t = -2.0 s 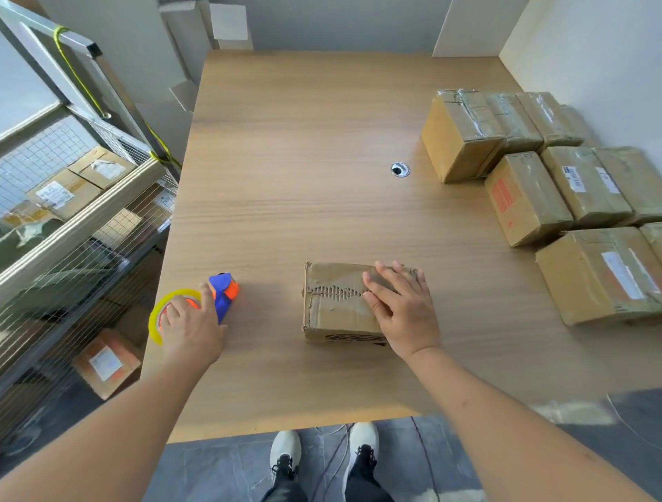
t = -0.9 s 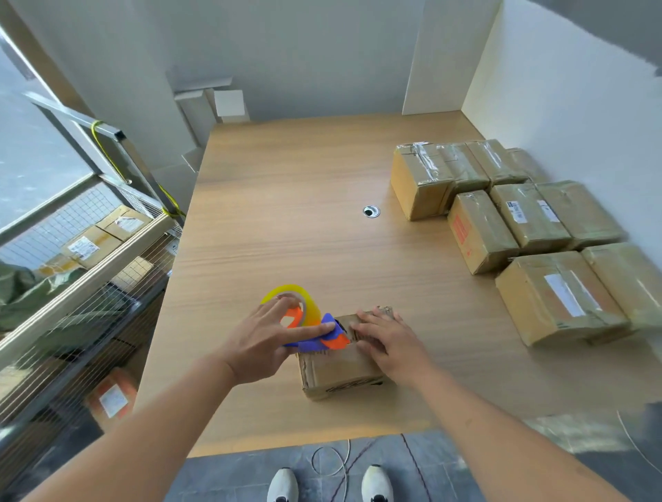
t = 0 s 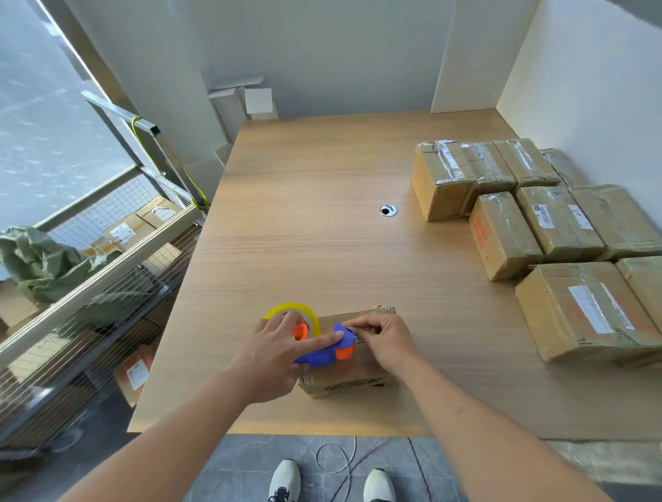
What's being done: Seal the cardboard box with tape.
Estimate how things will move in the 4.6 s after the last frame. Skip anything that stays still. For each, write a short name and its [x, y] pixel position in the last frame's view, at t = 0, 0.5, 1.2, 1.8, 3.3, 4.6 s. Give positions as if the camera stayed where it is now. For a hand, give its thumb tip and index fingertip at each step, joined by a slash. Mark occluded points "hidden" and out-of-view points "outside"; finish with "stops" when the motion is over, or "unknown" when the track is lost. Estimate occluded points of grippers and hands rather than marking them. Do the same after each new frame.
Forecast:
blue and orange tape dispenser with yellow roll: [309, 337] [308, 340] [310, 340] [310, 338] [244, 366] [241, 368]
left hand: [308, 364]/[338, 330] [302, 363]/[333, 331] [301, 359]/[339, 335] [298, 362]/[340, 334] [246, 357]/[270, 333] [252, 347]/[275, 341]
right hand: [351, 332]/[344, 327] [377, 336]/[375, 335] [418, 328]/[417, 329] [405, 331]/[405, 305] [301, 334]/[333, 302] [299, 337]/[328, 300]

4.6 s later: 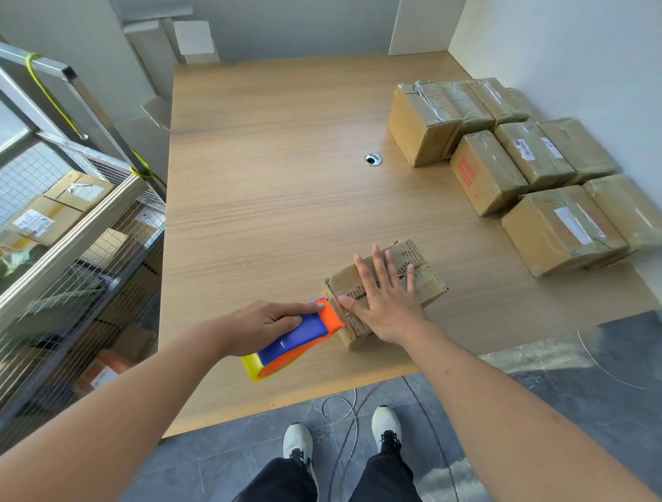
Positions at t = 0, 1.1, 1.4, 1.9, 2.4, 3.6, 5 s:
small cardboard box with black print: [385, 293] [366, 273] stops
blue and orange tape dispenser with yellow roll: [293, 338] [325, 300] [359, 301] [372, 342] [353, 349] [340, 353] [344, 357]
left hand: [299, 315]/[323, 304] [313, 316]/[337, 258] [344, 317]/[380, 259] [366, 331]/[389, 293] [349, 335]/[369, 302] [337, 341]/[355, 310] [349, 332]/[368, 307]
right hand: [343, 295]/[361, 253] [371, 285]/[361, 273] [394, 286]/[386, 291] [432, 277]/[433, 278] [428, 279]/[425, 281] [382, 303]/[371, 268] [378, 304]/[367, 269]

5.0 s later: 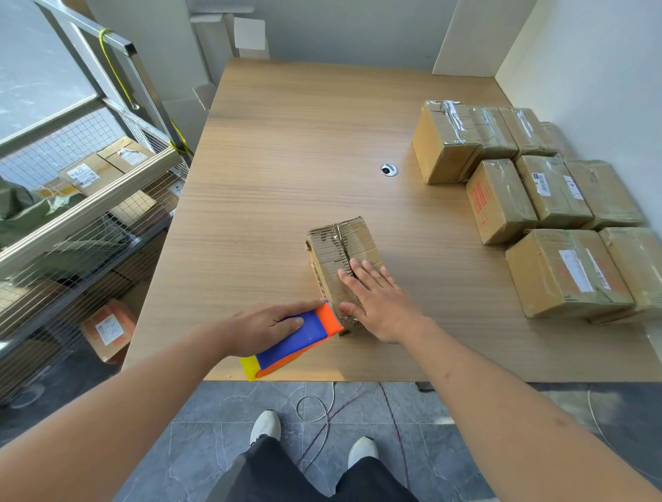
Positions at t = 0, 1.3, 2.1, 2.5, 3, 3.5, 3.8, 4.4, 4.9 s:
small cardboard box with black print: [349, 271] [347, 273] [362, 275] [350, 264] [348, 267] [348, 267] [348, 267] [342, 264] [342, 264]
blue and orange tape dispenser with yellow roll: [292, 341] [254, 335] [272, 268] [281, 281] [293, 299] [262, 319] [271, 310] [282, 313] [270, 317]
left hand: [304, 318]/[327, 299] [269, 314]/[291, 302] [260, 275]/[282, 230] [267, 285]/[299, 251] [278, 307]/[313, 272] [262, 311]/[291, 285] [274, 298]/[302, 280] [284, 298]/[311, 280] [273, 299]/[297, 285]
right hand: [343, 301]/[342, 267] [342, 300]/[343, 266] [320, 280]/[340, 248] [360, 311]/[332, 273] [323, 286]/[320, 285] [379, 298]/[377, 300] [394, 297]/[391, 300] [341, 279]/[353, 250] [325, 289]/[342, 256]

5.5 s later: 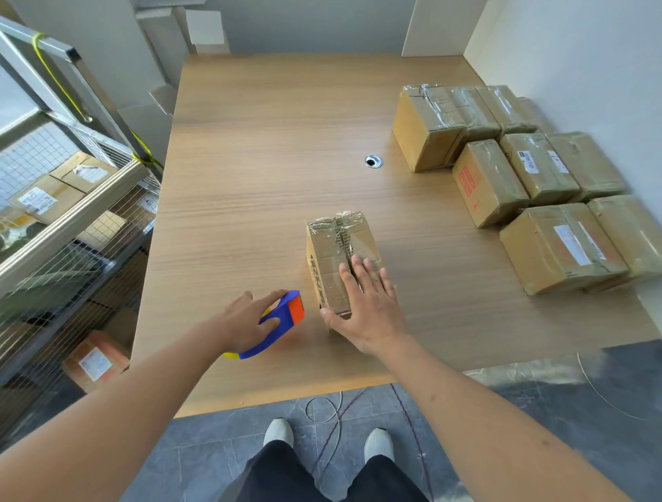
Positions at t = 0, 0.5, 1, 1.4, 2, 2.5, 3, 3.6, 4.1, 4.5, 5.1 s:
small cardboard box with black print: [344, 264] [349, 266] [347, 273] [350, 270] [350, 271] [349, 269] [353, 269] [351, 270] [376, 284] [388, 282] [368, 264]
left hand: [276, 316]/[285, 288] [290, 332]/[290, 294] [324, 300]/[326, 275] [348, 321]/[343, 287] [351, 327]/[349, 280] [377, 313]/[373, 287] [378, 314]/[379, 277] [349, 320]/[352, 276] [369, 318]/[383, 282] [360, 298]/[372, 268] [361, 305]/[368, 297]
right hand: [323, 307]/[344, 261] [319, 316]/[349, 267] [334, 344]/[349, 255] [362, 319]/[361, 276] [376, 320]/[378, 284] [389, 312]/[385, 297] [400, 309]/[402, 284] [397, 293]/[400, 281] [400, 298]/[407, 269] [388, 307]/[402, 272] [371, 292]/[377, 251]

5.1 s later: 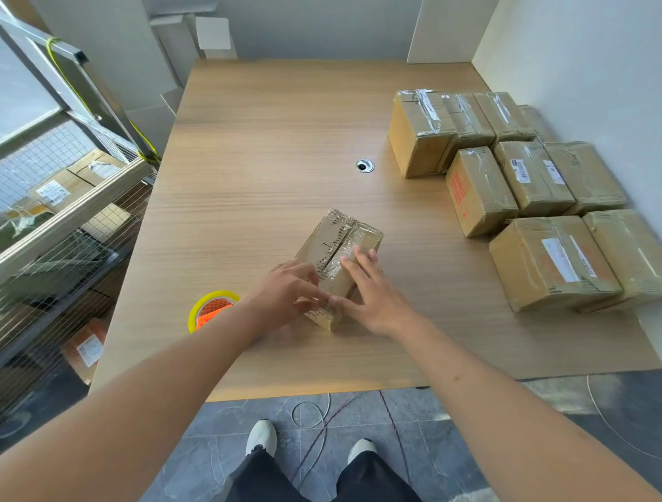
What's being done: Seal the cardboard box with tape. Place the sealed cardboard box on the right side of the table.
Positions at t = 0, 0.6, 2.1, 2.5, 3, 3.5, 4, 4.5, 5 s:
small cardboard box with black print: [337, 267] [334, 265] [329, 265] [325, 264] [324, 264] [326, 252] [421, 209] [542, 210] [465, 176]
left hand: [320, 308]/[329, 300] [311, 301]/[325, 288] [315, 314]/[336, 276] [293, 290]/[307, 247] [277, 283]/[306, 245] [294, 255]/[304, 216] [373, 193]/[376, 150] [475, 193]/[461, 156] [423, 179]/[412, 157]
right hand: [330, 295]/[344, 254] [325, 313]/[346, 256] [344, 303]/[352, 271] [298, 307]/[340, 247] [292, 291]/[333, 239] [293, 271]/[337, 231] [381, 218]/[442, 170] [509, 218]/[545, 174] [446, 183]/[464, 160]

